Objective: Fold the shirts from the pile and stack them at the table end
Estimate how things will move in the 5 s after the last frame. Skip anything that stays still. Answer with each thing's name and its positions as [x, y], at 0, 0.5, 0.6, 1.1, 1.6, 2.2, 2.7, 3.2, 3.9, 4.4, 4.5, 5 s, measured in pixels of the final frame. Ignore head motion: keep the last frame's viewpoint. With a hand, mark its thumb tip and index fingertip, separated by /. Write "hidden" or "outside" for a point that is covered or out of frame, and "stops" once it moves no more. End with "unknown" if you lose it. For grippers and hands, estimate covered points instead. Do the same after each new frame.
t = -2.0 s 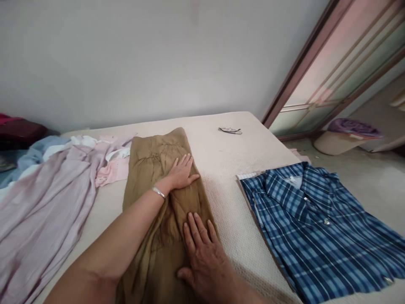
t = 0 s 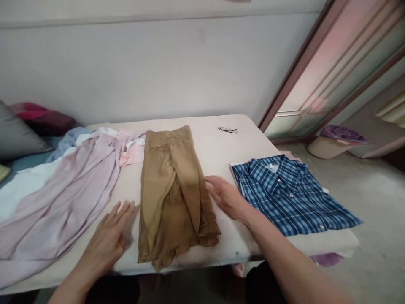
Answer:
brown lace-up garment: [173, 194] [170, 190] [169, 188] [173, 188] [169, 190] [170, 189] [162, 225] [170, 184] [170, 181] stops
left hand: [120, 231]/[135, 203] [123, 246]/[141, 211] [123, 239]/[137, 207] [121, 225]/[133, 211] [127, 234]/[145, 206] [135, 226]/[151, 214] [127, 225]/[128, 228] [143, 164]/[144, 171] [145, 161]/[145, 164] [140, 161]/[136, 156] [144, 159]/[141, 152] [157, 168]/[153, 161]
right hand: [206, 188]/[201, 181] [222, 226]/[201, 217] [219, 217]/[209, 212] [214, 213]/[217, 219] [219, 210]/[208, 202] [216, 217]/[200, 215] [200, 211]/[204, 219] [183, 161]/[184, 163] [188, 155]/[189, 158] [186, 155]/[191, 154] [182, 154]/[188, 150] [173, 165]/[179, 154]

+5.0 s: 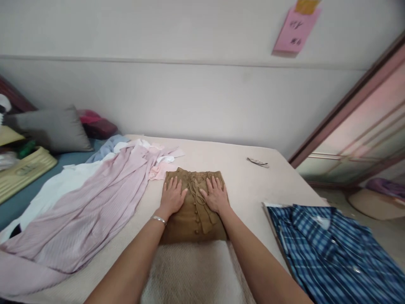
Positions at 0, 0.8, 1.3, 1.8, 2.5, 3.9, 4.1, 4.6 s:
brown lace-up garment: [194, 207] [193, 208] [200, 242] [203, 239] stops
left hand: [186, 191]/[181, 181] [168, 212]/[159, 210] [170, 243]/[166, 237] [170, 202]/[169, 203] [182, 205]/[181, 201] [174, 198]/[171, 196] stops
right hand: [202, 190]/[208, 179] [226, 221]/[234, 212] [248, 282]/[248, 272] [232, 212]/[239, 217] [226, 210]/[225, 206] [230, 203]/[234, 201] [230, 202]/[237, 200] [235, 206]/[235, 202]

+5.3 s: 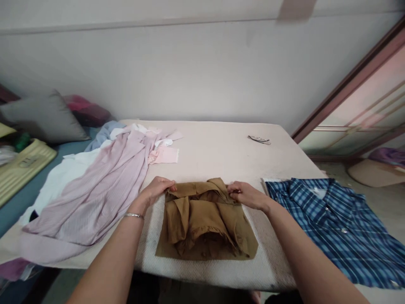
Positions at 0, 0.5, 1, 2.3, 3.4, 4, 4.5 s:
left hand: [176, 183]/[175, 190] [176, 193]/[187, 186] [189, 203]/[205, 197] [188, 201]/[203, 191] [184, 194]/[191, 190] [171, 212]/[181, 200] [167, 192]/[178, 186]
right hand: [233, 197]/[230, 199] [221, 196]/[215, 195] [217, 207]/[217, 203] [235, 198]/[225, 193] [226, 185]/[231, 193] [229, 191]/[230, 194] [227, 192]/[228, 195]

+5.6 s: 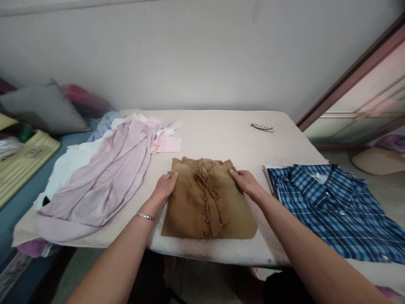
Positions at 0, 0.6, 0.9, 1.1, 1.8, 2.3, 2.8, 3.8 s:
brown lace-up garment: [207, 199] [207, 200] [206, 199] [206, 200] [205, 206] [204, 205] [206, 206] [207, 213]
left hand: [179, 172]/[179, 180] [179, 173]/[177, 177] [179, 172]/[182, 169] [176, 172]/[174, 168] [172, 218]/[167, 223] [175, 217]/[170, 220] [175, 216]/[173, 220] [177, 226]/[172, 231]
right hand: [229, 170]/[232, 181] [231, 170]/[233, 180] [230, 170]/[226, 175] [231, 173]/[230, 180] [243, 214]/[243, 223] [243, 212]/[242, 216] [242, 218]/[245, 227] [243, 234]/[249, 241]

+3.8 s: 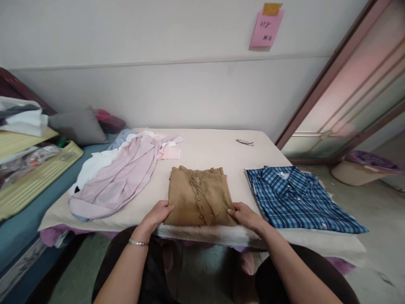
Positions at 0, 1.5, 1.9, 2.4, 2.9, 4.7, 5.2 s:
brown lace-up garment: [200, 198] [202, 202] [202, 203] [203, 203] [202, 202] [198, 194] [220, 188]
left hand: [178, 205]/[173, 212] [178, 181]/[176, 184] [178, 180]/[181, 181] [174, 176]/[174, 181] [172, 181]/[171, 184] [180, 178]/[176, 181] [210, 164]/[205, 163]
right hand: [225, 211]/[231, 218] [220, 180]/[222, 182] [220, 182]/[222, 184] [222, 179]/[222, 183] [220, 180]/[223, 183] [224, 181]/[227, 185] [249, 171]/[247, 170]

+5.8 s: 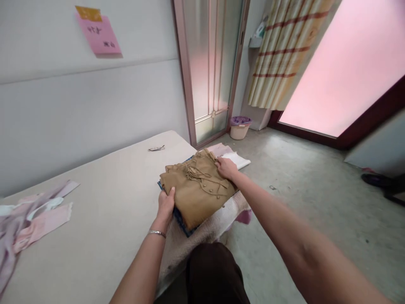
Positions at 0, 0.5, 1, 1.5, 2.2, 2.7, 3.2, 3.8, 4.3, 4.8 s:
brown lace-up garment: [199, 187] [195, 188] [197, 189] [195, 191] [191, 190] [192, 190] [193, 191] [191, 190] [187, 194] [185, 191]
left hand: [176, 186]/[174, 186] [171, 189]/[168, 188] [191, 181]/[179, 173] [174, 188]/[164, 181] [171, 188]/[169, 189] [184, 179]/[172, 173] [185, 184]/[173, 176] [183, 195]/[174, 184] unknown
right hand: [217, 162]/[218, 164] [214, 162]/[215, 164] [192, 167]/[198, 157] [203, 165]/[207, 158] [213, 169]/[218, 169] [190, 167]/[196, 156] [192, 171]/[198, 162] [202, 180]/[209, 172] [85, 302]/[100, 290] [146, 196]/[150, 189]

